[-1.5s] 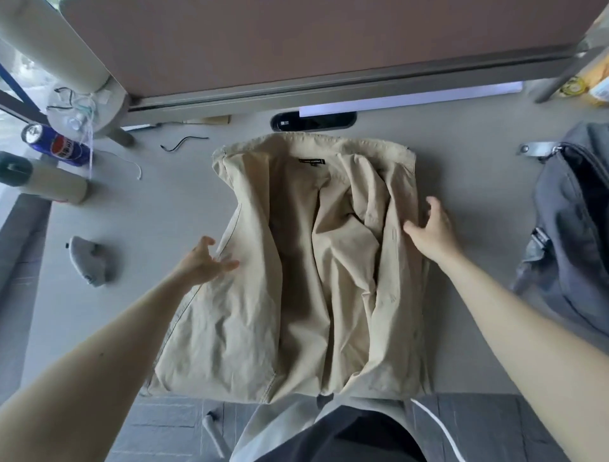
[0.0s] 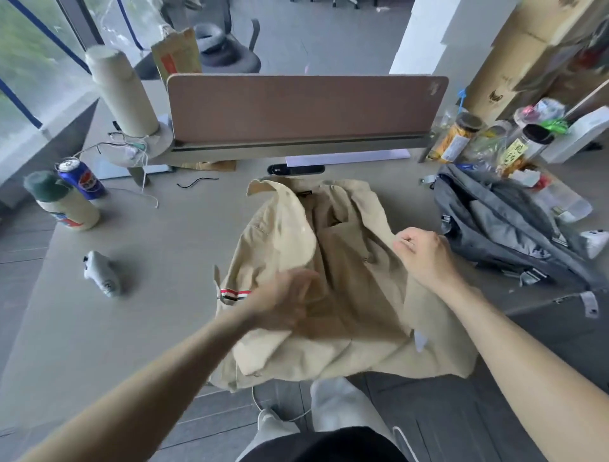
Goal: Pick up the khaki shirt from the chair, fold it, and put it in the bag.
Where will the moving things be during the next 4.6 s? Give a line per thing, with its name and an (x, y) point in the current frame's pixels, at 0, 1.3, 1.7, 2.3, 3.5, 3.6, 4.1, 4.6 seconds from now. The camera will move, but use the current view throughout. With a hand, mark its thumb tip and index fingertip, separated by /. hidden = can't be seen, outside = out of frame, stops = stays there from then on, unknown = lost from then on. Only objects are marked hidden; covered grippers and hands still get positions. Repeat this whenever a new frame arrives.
khaki shirt with striped sleeves: (333, 281) (321, 286) (322, 281) (328, 283) (351, 266) (349, 262) (364, 256) (367, 244)
left hand: (304, 308)/(317, 281) (242, 344)/(225, 341) (167, 292)/(158, 296) (237, 280)/(229, 267) (331, 229)/(327, 231) (334, 226)/(328, 225) (432, 195)/(428, 193) (437, 178)/(420, 174)
right hand: (396, 239)/(398, 248) (294, 340)/(315, 309) (312, 348)/(322, 309) (320, 324)/(319, 313) (434, 181)/(440, 183) (435, 189)/(439, 188) (449, 232)/(451, 217) (524, 196)/(532, 194)

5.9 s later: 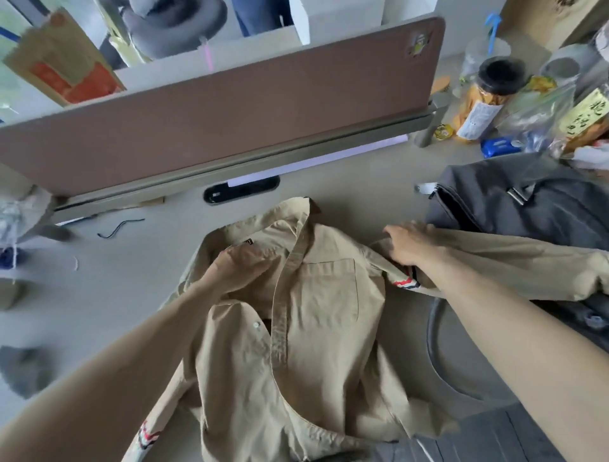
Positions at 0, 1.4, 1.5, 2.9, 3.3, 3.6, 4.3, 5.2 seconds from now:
khaki shirt with striped sleeves: (290, 338) (288, 328) (286, 324) (284, 317) (274, 319) (265, 318) (274, 322) (268, 319)
left hand: (273, 260)/(260, 256) (229, 248)/(214, 258) (225, 244)/(214, 254) (199, 307)/(182, 302) (136, 273)/(139, 279) (136, 248)/(130, 247) (269, 302)/(262, 259) (247, 295)/(252, 284)
right hand: (386, 246)/(384, 235) (306, 198)/(326, 184) (299, 194)/(318, 176) (280, 276)/(287, 263) (274, 291)/(284, 262) (273, 289)/(283, 258) (273, 304)/(288, 288) (266, 330)/(273, 287)

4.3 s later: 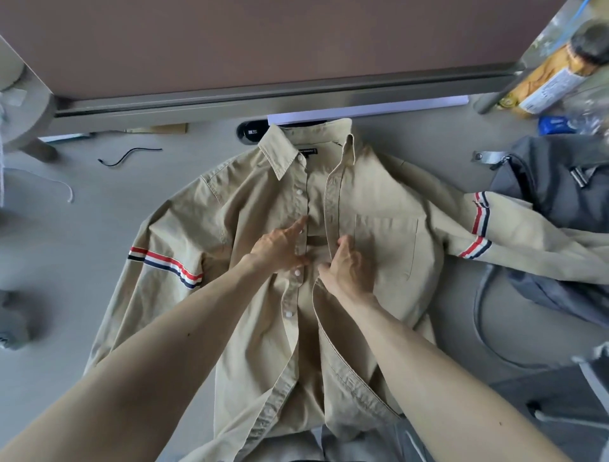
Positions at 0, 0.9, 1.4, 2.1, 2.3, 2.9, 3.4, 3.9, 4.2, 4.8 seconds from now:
khaki shirt with striped sleeves: (319, 281) (317, 277) (312, 290) (341, 351) (347, 362) (335, 349) (333, 326) (338, 313) (339, 321) (346, 331)
left hand: (313, 260)/(305, 213) (299, 249)/(302, 238) (286, 301)/(276, 294) outside/(310, 427) outside/(330, 442) (337, 429)/(329, 403) (318, 418)/(314, 407) (332, 379)/(329, 333) (329, 387)/(330, 356) (335, 389)/(330, 345)
right hand: (322, 262)/(338, 247) (312, 289)/(320, 245) (324, 306)/(334, 283) (382, 444)/(401, 454) (392, 459)/outside (351, 452)/(360, 444) (355, 380)/(357, 387) (407, 394)/(390, 363) (446, 384)/(422, 354) (480, 385)/(454, 362)

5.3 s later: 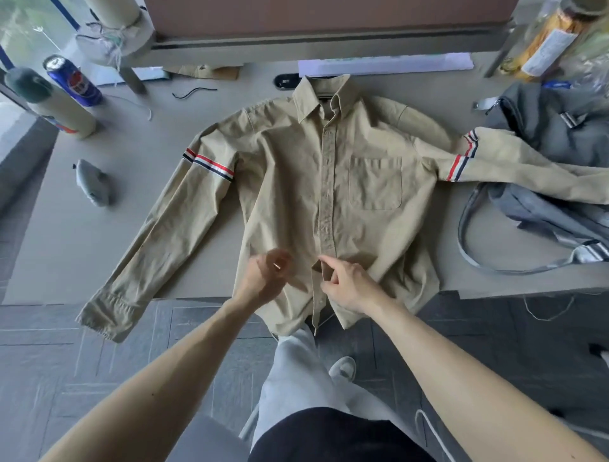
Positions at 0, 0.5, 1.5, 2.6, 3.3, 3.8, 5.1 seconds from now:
khaki shirt with striped sleeves: (328, 200) (329, 200) (333, 205) (328, 209) (331, 207) (323, 211) (323, 209)
left hand: (285, 269)/(289, 258) (258, 294)/(247, 305) (295, 337)/(288, 322) (237, 355)/(227, 358) (344, 306)/(325, 296) (338, 315)/(339, 315) (331, 319)/(334, 294)
right hand: (324, 282)/(317, 256) (313, 303)/(309, 275) (304, 280)/(314, 295) (314, 303)/(306, 280) (408, 322)/(405, 316) (417, 330)/(410, 336) (426, 357)/(424, 351)

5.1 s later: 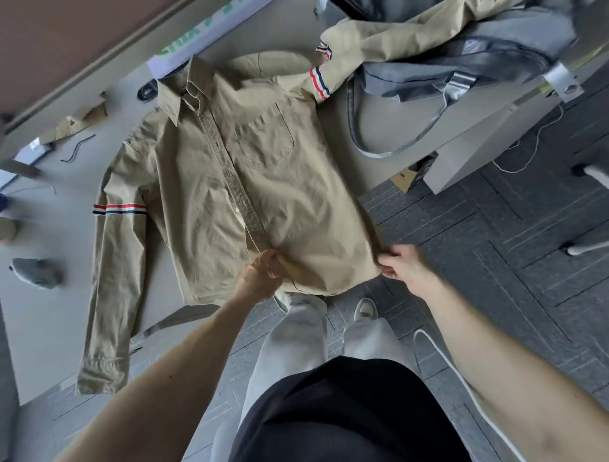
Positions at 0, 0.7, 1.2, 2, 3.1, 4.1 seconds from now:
khaki shirt with striped sleeves: (238, 186) (238, 176) (238, 176) (189, 167) (173, 171) (219, 169)
left hand: (281, 273)/(277, 252) (218, 261)/(207, 244) (131, 292)/(120, 292) (15, 329)/(16, 343) outside (103, 166)/(80, 160)
right hand: (378, 259)/(377, 255) (328, 206)/(325, 199) (210, 228)/(207, 209) (176, 248)/(166, 227) outside (255, 127)/(259, 124)

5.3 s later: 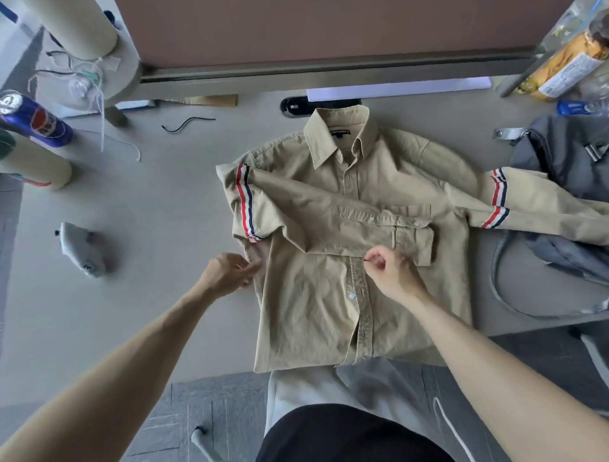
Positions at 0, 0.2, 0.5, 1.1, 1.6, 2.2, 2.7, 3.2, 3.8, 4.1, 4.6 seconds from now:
khaki shirt with striped sleeves: (352, 243) (352, 243) (354, 247) (355, 242) (352, 238) (354, 237) (358, 257) (358, 246) (356, 240) stops
left hand: (262, 261)/(249, 280) (277, 314)/(265, 316) (297, 343)/(288, 337) (283, 289)/(278, 303) (253, 290)/(248, 295) (248, 330)/(250, 345) (267, 364)/(249, 368) (378, 327)/(363, 333) (350, 303)/(351, 301) (363, 304)/(359, 297) (356, 293)/(354, 298)
right hand: (366, 264)/(366, 262) (331, 289)/(335, 274) (296, 296)/(316, 302) (299, 303)/(310, 310) (295, 306)/(299, 299) (298, 304)/(299, 300) (325, 294)/(324, 296) (372, 313)/(379, 311) (351, 306)/(371, 283) (364, 306)/(369, 285) (372, 298)/(379, 287)

